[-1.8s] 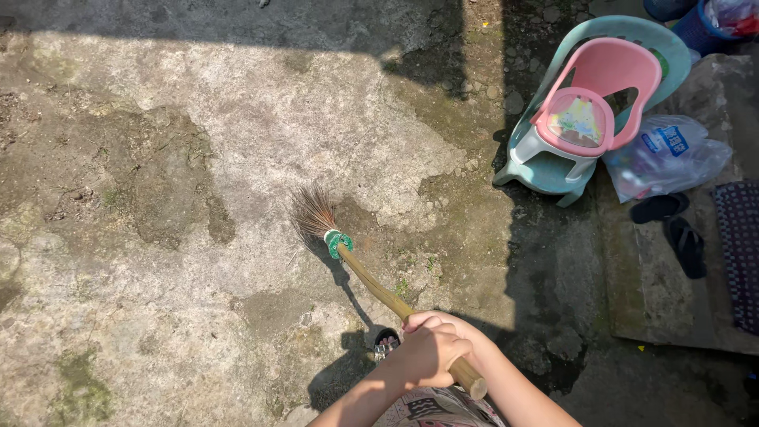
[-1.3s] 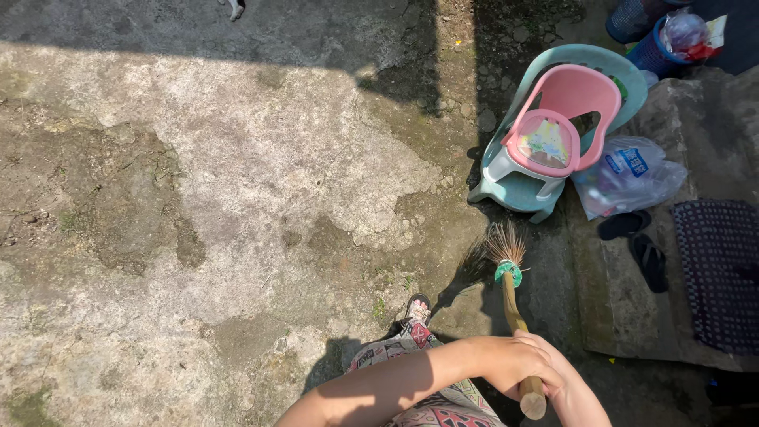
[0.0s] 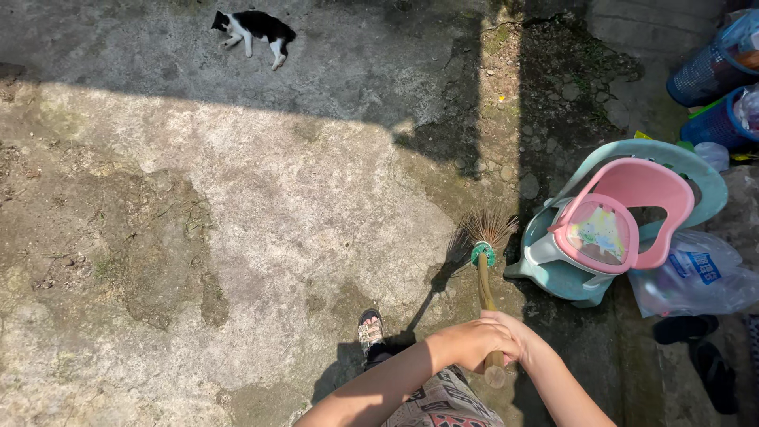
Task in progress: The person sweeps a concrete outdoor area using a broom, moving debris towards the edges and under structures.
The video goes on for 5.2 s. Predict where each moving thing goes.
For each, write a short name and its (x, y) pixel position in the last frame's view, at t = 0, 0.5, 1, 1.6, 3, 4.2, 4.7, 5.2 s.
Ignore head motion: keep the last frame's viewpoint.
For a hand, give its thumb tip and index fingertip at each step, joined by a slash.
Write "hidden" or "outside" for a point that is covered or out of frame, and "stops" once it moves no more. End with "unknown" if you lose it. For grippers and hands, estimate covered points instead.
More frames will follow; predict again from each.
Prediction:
stick broom with wooden handle and green collar: (484, 283) (273, 241) (475, 178) (420, 128) outside outside outside outside
left hand: (497, 371)/(506, 361) (367, 300)/(373, 288) (479, 244)/(495, 234) (465, 139)/(453, 152) (471, 14)/(472, 18) outside outside outside
right hand: (477, 316)/(476, 323) (341, 279)/(337, 279) (476, 230)/(470, 234) (430, 157)/(432, 161) (433, 37)/(434, 43) outside/(470, 2) outside outside

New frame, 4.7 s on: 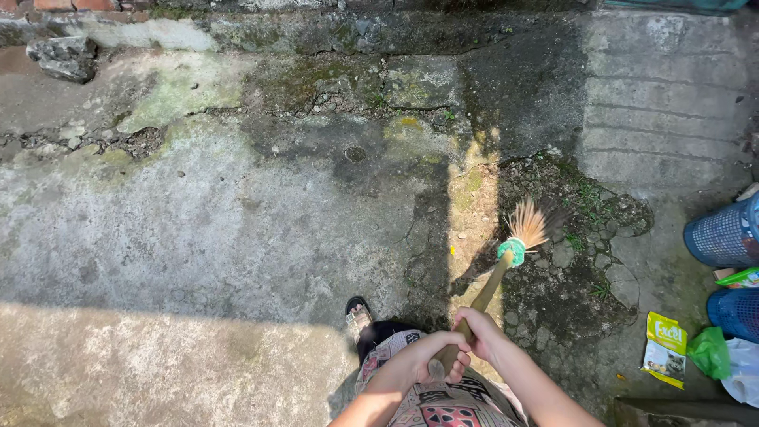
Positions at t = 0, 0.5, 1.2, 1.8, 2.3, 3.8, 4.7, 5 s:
stick broom with wooden handle and green collar: (492, 285) (304, 253) (403, 166) (272, 154) (362, 95) (182, 105) (161, 18) (120, 75)
left hand: (465, 348)/(461, 350) (298, 315)/(299, 316) (365, 212)/(363, 217) (316, 189)/(320, 196) (326, 143)/(323, 149) (167, 121)/(170, 129) (128, 48)/(131, 54) (90, 86)/(92, 93)
right hand: (455, 316)/(456, 319) (293, 308)/(294, 309) (372, 205)/(372, 208) (290, 192)/(293, 194) (338, 153)/(341, 154) (194, 152)/(198, 155) (166, 72)/(169, 74) (131, 120)/(134, 122)

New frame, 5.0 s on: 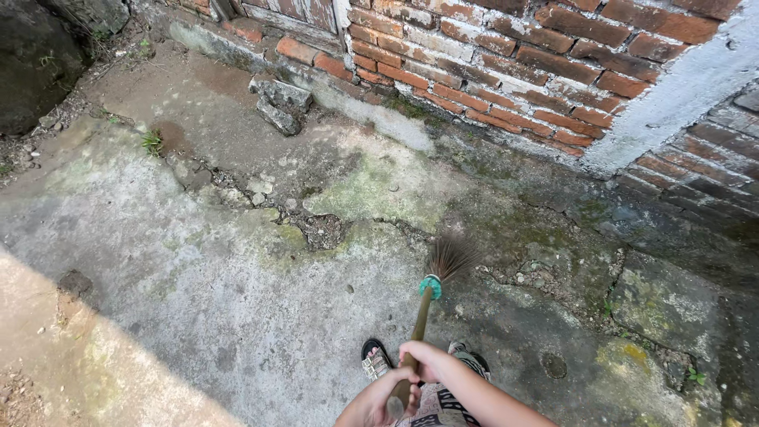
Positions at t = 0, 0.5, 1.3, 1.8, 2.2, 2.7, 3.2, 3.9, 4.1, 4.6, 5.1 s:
stick broom with wooden handle and green collar: (422, 316) (356, 282) (415, 321) (326, 278) (413, 294) (338, 298) (429, 269) (293, 299) (310, 267) (344, 236) (256, 210)
left hand: (415, 379)/(412, 384) (380, 371)/(380, 374) (416, 376)/(416, 378) (361, 367)/(362, 369) (368, 347)/(368, 354) (374, 352)/(371, 359) (391, 332)/(385, 340) (322, 363)/(327, 369) (327, 340)/(333, 343) (342, 281)/(343, 287) (318, 238)/(324, 241)
right hand: (402, 356)/(403, 358) (351, 345)/(354, 344) (386, 375)/(388, 376) (322, 350)/(325, 345) (370, 329)/(372, 330) (335, 356)/(339, 354) (385, 309)/(388, 308) (294, 350)/(297, 350) (312, 316)/(317, 316) (342, 279)/(344, 279) (292, 245)/(297, 240)

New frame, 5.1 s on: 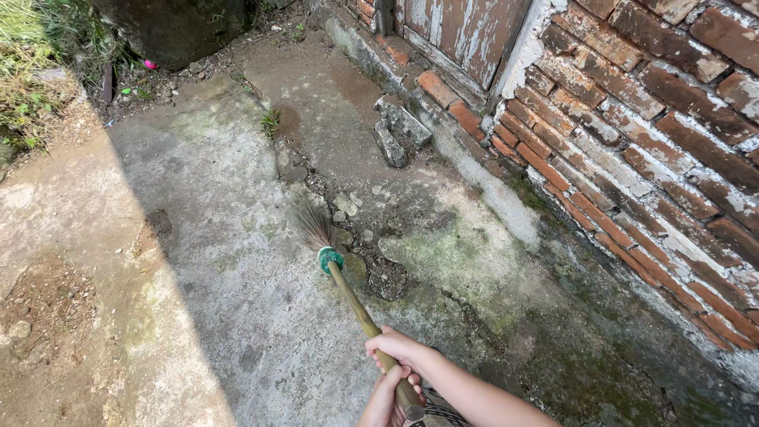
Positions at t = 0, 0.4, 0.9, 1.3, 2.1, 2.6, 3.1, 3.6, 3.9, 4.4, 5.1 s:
stick broom with wooden handle and green collar: (349, 295) (448, 272) (293, 277) (260, 237) (268, 208) (294, 135) (223, 166) (186, 105) (239, 113) (164, 92) (258, 82)
left hand: (403, 368)/(406, 370) (423, 333)/(420, 339) (296, 346)/(302, 350) (278, 306)/(286, 309) (280, 255)/(283, 259) (284, 176)/(285, 181) (216, 205)/(215, 212) (187, 134)/(188, 137) (218, 125)/(213, 129) (184, 118)/(182, 124) (230, 96)/(226, 99)
right hand: (370, 353)/(375, 343) (419, 311)/(421, 314) (284, 331)/(287, 329) (267, 289)/(271, 290) (268, 251)/(271, 254) (293, 184)/(297, 185) (218, 209)/(221, 210) (201, 144)/(204, 147) (243, 148)/(249, 151) (172, 127)/(176, 129) (252, 124)/(254, 126)

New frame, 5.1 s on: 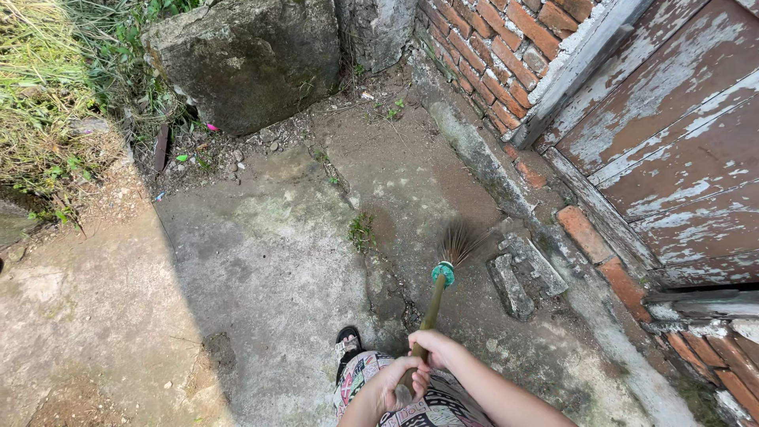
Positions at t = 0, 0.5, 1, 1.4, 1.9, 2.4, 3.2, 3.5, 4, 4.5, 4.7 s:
stick broom with wooden handle and green collar: (434, 304) (367, 266) (325, 316) (289, 279) (354, 257) (220, 266) (206, 216) (128, 223) outside outside outside
left hand: (424, 367)/(418, 370) (357, 364)/(354, 358) (287, 383)/(280, 385) (271, 376)/(271, 374) (306, 324)/(303, 327) (252, 328)/(253, 334) (228, 274)/(232, 274) (187, 283)/(195, 276) (225, 348)/(252, 326) outside outside
right hand: (410, 344)/(411, 345) (345, 326)/(349, 326) (293, 356)/(294, 358) (264, 339)/(266, 341) (322, 303)/(324, 304) (236, 318)/(241, 312) (227, 262)/(233, 261) (181, 271)/(189, 268) (227, 389)/(226, 383) outside outside

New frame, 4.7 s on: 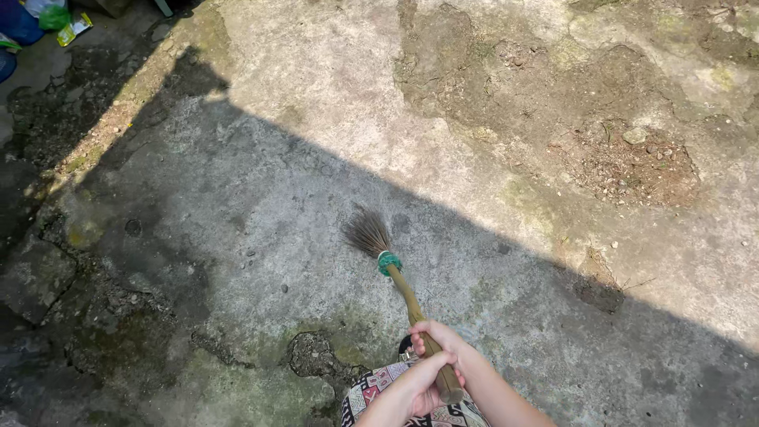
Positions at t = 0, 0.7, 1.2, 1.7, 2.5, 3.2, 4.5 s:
stick broom with wooden handle and green collar: (407, 293) (370, 244) (227, 172) (356, 161) (149, 78) (250, 86) (294, 20)
left hand: (453, 359)/(455, 366) (342, 338)/(343, 340) (241, 220)/(244, 224) (297, 202)/(298, 205) (112, 134)/(120, 138) (196, 113)/(194, 115) (236, 30)/(236, 35)
right hand: (413, 332)/(419, 335) (347, 291)/(350, 294) (230, 209)/(237, 211) (331, 193)/(333, 194) (134, 118)/(138, 122) (231, 116)/(232, 119) (267, 49)/(267, 51)

